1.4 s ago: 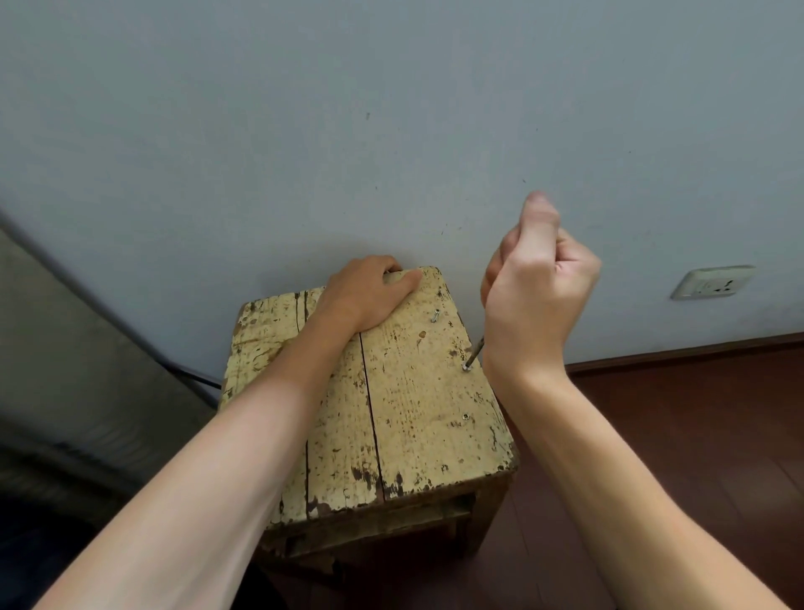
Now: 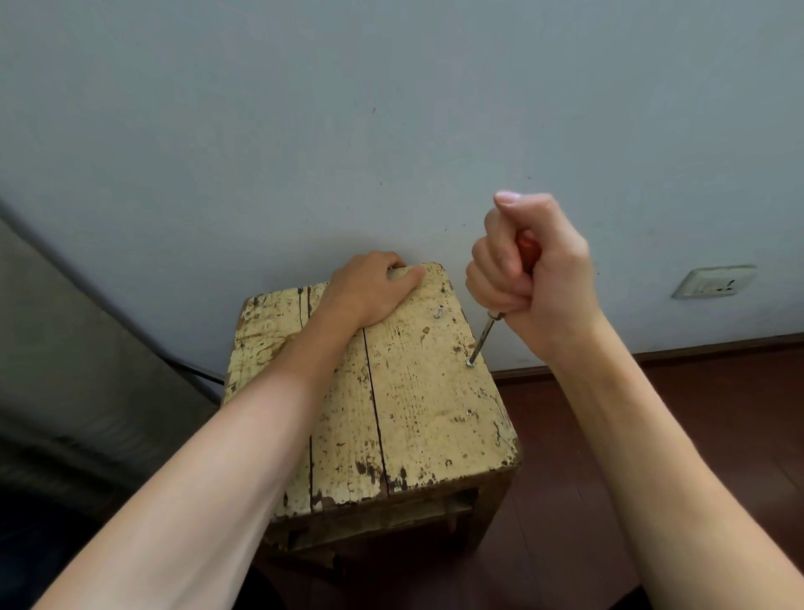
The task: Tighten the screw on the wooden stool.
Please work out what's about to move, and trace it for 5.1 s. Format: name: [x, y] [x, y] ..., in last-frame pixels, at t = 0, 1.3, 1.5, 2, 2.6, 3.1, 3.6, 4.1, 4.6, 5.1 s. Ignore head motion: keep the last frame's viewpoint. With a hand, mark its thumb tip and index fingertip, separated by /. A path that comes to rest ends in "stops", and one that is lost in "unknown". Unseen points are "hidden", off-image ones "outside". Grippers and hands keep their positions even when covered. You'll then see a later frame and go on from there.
red-handled screwdriver: [505, 297] [496, 291] [493, 303] [497, 290] [481, 344] [481, 327] [485, 304] [484, 316] [482, 329] [484, 298]
right hand: [497, 201]/[520, 267] [465, 220]/[460, 250] [458, 224]/[502, 282] [480, 199]/[460, 180] [538, 198]/[510, 258] [459, 217]/[500, 275] [447, 243]/[421, 237] [494, 219]/[524, 269] [440, 238]/[498, 284] [458, 228]/[428, 231]

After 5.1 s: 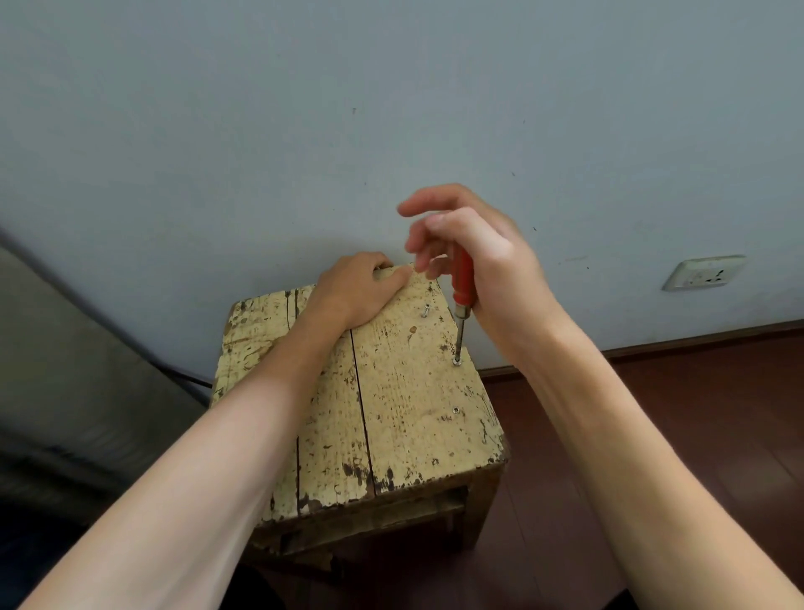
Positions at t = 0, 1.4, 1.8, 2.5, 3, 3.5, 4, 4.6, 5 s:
red-handled screwdriver: [464, 296] [465, 336] [466, 292] [468, 293] [460, 337] [457, 306] [462, 293] [460, 344] [480, 293]
right hand: [435, 226]/[405, 230] [493, 209]/[516, 262] [438, 226]/[398, 239] [442, 223]/[402, 199] [477, 217]/[451, 211] [439, 229]/[384, 220] [439, 222]/[400, 181] [491, 222]/[473, 223] [454, 231]/[400, 174]

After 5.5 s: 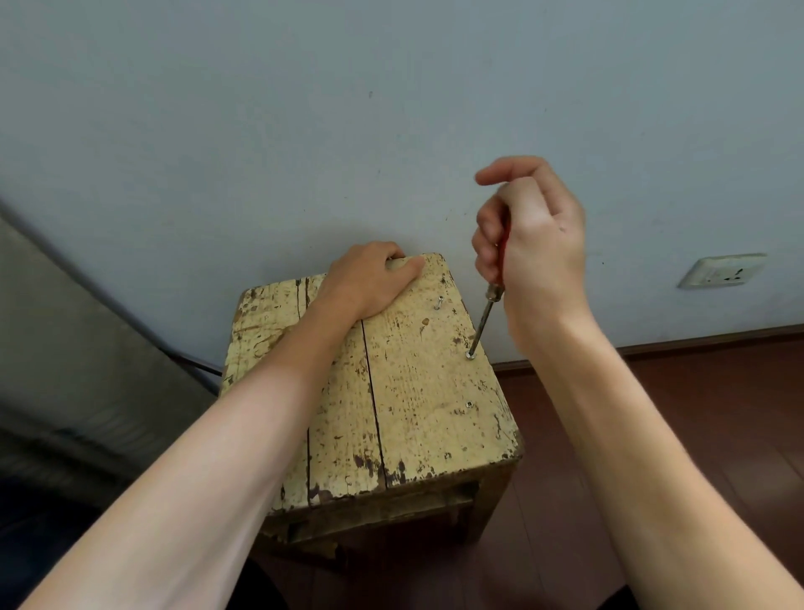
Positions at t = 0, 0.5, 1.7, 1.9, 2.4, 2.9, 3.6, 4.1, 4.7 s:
red-handled screwdriver: [498, 285] [494, 294] [494, 286] [497, 296] [493, 300] [487, 295] [493, 294] [486, 317] [491, 301]
right hand: [504, 202]/[485, 188] [503, 211]/[468, 199] [496, 202]/[467, 163] [463, 246]/[413, 169] [511, 209]/[486, 185] [448, 230]/[393, 202] [459, 245]/[402, 186] [502, 202]/[483, 194] [503, 207]/[464, 194]

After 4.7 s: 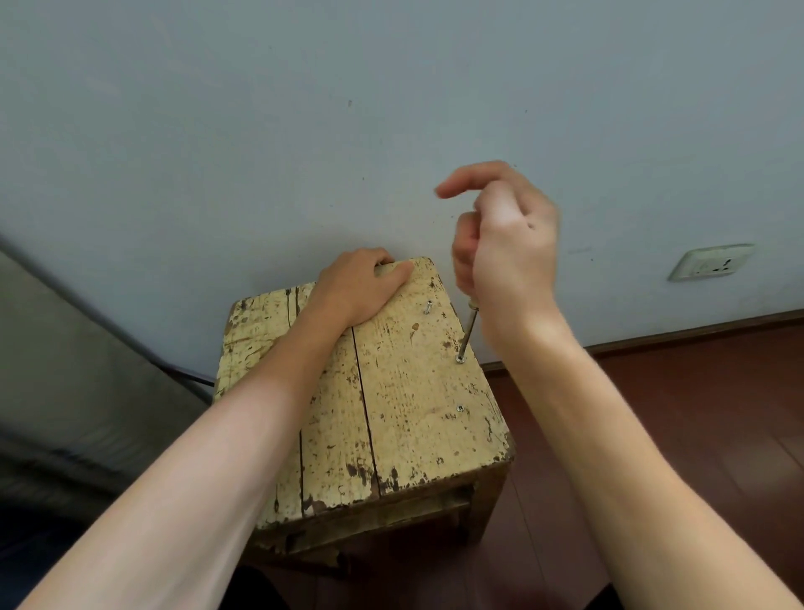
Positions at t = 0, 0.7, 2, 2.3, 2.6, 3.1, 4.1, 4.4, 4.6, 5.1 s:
red-handled screwdriver: [475, 306] [463, 302] [471, 291] [456, 317] [467, 329] [458, 318] [464, 332] [463, 326] [461, 298] [459, 339]
small metal screw: [460, 360] [455, 363] [445, 365] [436, 365] [442, 363] stops
right hand: [484, 211]/[443, 201] [424, 224]/[422, 290] [433, 233]/[421, 190] [425, 225]/[474, 276] [478, 228]/[497, 260] [428, 222]/[447, 281] [470, 219]/[439, 228] [474, 217]/[453, 228] [439, 235]/[400, 210] [487, 233]/[463, 234]

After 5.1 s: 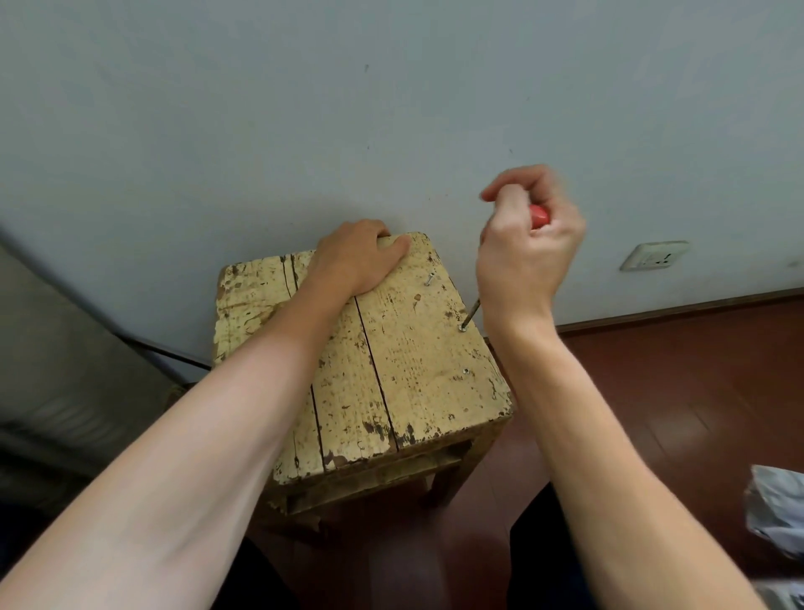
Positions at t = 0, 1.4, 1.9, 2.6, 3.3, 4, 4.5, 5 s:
red-handled screwdriver: [477, 304] [484, 265] [486, 302] [485, 281] [481, 266] [498, 266] [525, 245] [486, 265]
right hand: [507, 208]/[492, 206] [435, 229]/[410, 161] [524, 212]/[520, 192] [472, 188]/[453, 180] [440, 203]/[407, 169] [459, 212]/[445, 156] [515, 216]/[503, 201] [449, 231]/[400, 200]

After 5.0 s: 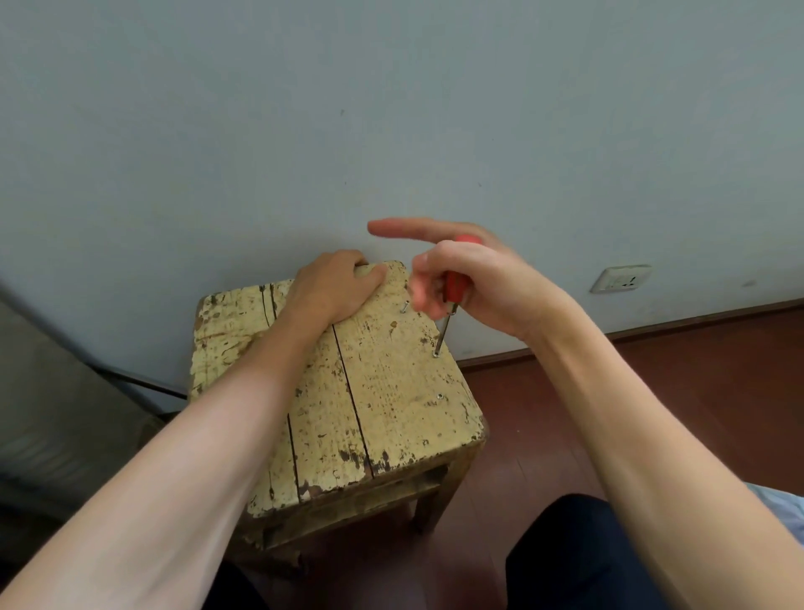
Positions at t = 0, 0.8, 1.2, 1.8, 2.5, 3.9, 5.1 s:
red-handled screwdriver: [454, 296] [460, 294] [497, 264] [449, 304] [469, 319] [502, 296] [504, 298]
small metal screw: [435, 355] [435, 355] [436, 354] [435, 354] [442, 369] [469, 429] [469, 429]
left hand: [385, 264]/[365, 277] [384, 267]/[366, 272] [383, 265]/[365, 269] [382, 263]/[366, 275] [388, 272]/[371, 284] [407, 309]/[387, 314] [407, 308]/[386, 318]
right hand: [418, 264]/[372, 236] [416, 259]/[386, 223] [478, 257]/[461, 235] [425, 227]/[409, 226] [457, 253]/[449, 243] [519, 220]/[518, 230] [556, 240]/[513, 272]

